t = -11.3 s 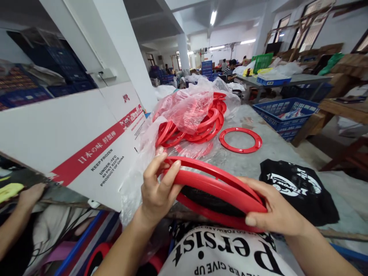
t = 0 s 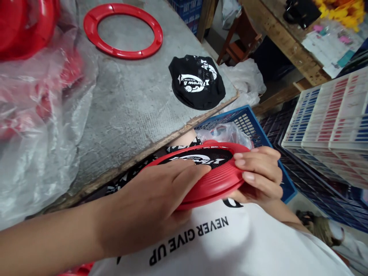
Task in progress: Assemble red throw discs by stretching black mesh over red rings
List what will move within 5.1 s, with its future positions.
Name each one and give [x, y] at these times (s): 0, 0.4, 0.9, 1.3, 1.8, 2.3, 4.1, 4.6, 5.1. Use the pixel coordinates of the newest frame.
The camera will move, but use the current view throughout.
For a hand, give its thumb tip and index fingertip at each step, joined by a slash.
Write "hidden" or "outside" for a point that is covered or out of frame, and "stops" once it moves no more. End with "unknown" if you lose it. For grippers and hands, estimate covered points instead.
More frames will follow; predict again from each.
red ring with black logo mesh: [197, 166] [195, 166] [200, 152] [195, 137] [204, 140] [208, 117] [193, 130] [120, 153] [153, 156]
plain red plastic ring: [200, 179] [196, 179] [202, 161] [197, 145] [207, 147] [212, 127] [200, 137] [121, 156] [157, 162]
left hand: [184, 199]/[209, 176] [185, 202]/[207, 178] [188, 172]/[198, 154] [193, 149]/[194, 135] [180, 154]/[190, 151] [176, 109]/[187, 129] unknown

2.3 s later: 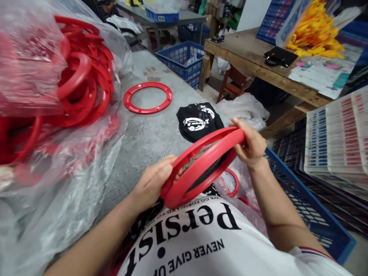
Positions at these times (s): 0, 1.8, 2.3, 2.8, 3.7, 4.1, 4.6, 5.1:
red ring with black logo mesh: [201, 161] [177, 187] [137, 198] [158, 199] [161, 197] [163, 197] [163, 193] [160, 184]
plain red plastic ring: [205, 169] [181, 191] [138, 200] [161, 204] [164, 207] [167, 212] [167, 211] [165, 204]
left hand: [175, 162]/[186, 172] [101, 169]/[117, 106] [118, 205]/[117, 194] [149, 203]/[162, 212] [153, 206]/[159, 212] [143, 218]/[159, 208] [151, 202]/[165, 196] [152, 192]/[165, 179]

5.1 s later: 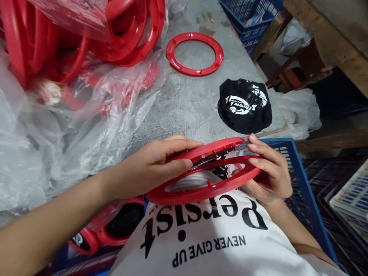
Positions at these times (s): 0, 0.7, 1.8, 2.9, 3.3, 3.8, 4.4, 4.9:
red ring with black logo mesh: [201, 157] [214, 174] [219, 176] [218, 180] [216, 181] [216, 182] [218, 183] [214, 169]
plain red plastic ring: [204, 181] [216, 188] [221, 191] [220, 194] [218, 195] [218, 195] [219, 195] [214, 178]
left hand: [200, 164]/[208, 153] [200, 188]/[217, 173] [202, 194]/[222, 185] [201, 207]/[221, 192] [198, 204]/[217, 194] [193, 208]/[223, 190] [195, 211]/[211, 185] [194, 186]/[210, 164]
right hand: [236, 174]/[250, 161] [236, 180]/[259, 169] [237, 187]/[267, 170] [241, 186]/[269, 177] [240, 186]/[265, 177] [239, 186]/[262, 180] [237, 186]/[260, 180] [229, 192]/[227, 157]

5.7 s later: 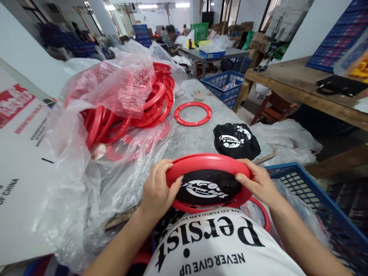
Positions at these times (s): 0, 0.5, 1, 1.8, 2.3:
red ring with black logo mesh: [208, 183] [211, 189] [207, 180] [180, 182] [187, 185]
plain red plastic ring: [208, 185] [211, 189] [207, 186] [179, 186] [186, 191]
left hand: [178, 174]/[173, 165] [176, 177]/[175, 167] [168, 186]/[161, 179] [131, 190]/[134, 172] [165, 194]/[156, 192]
right hand: [232, 172]/[230, 164] [234, 177]/[224, 166] [237, 188]/[229, 173] unknown

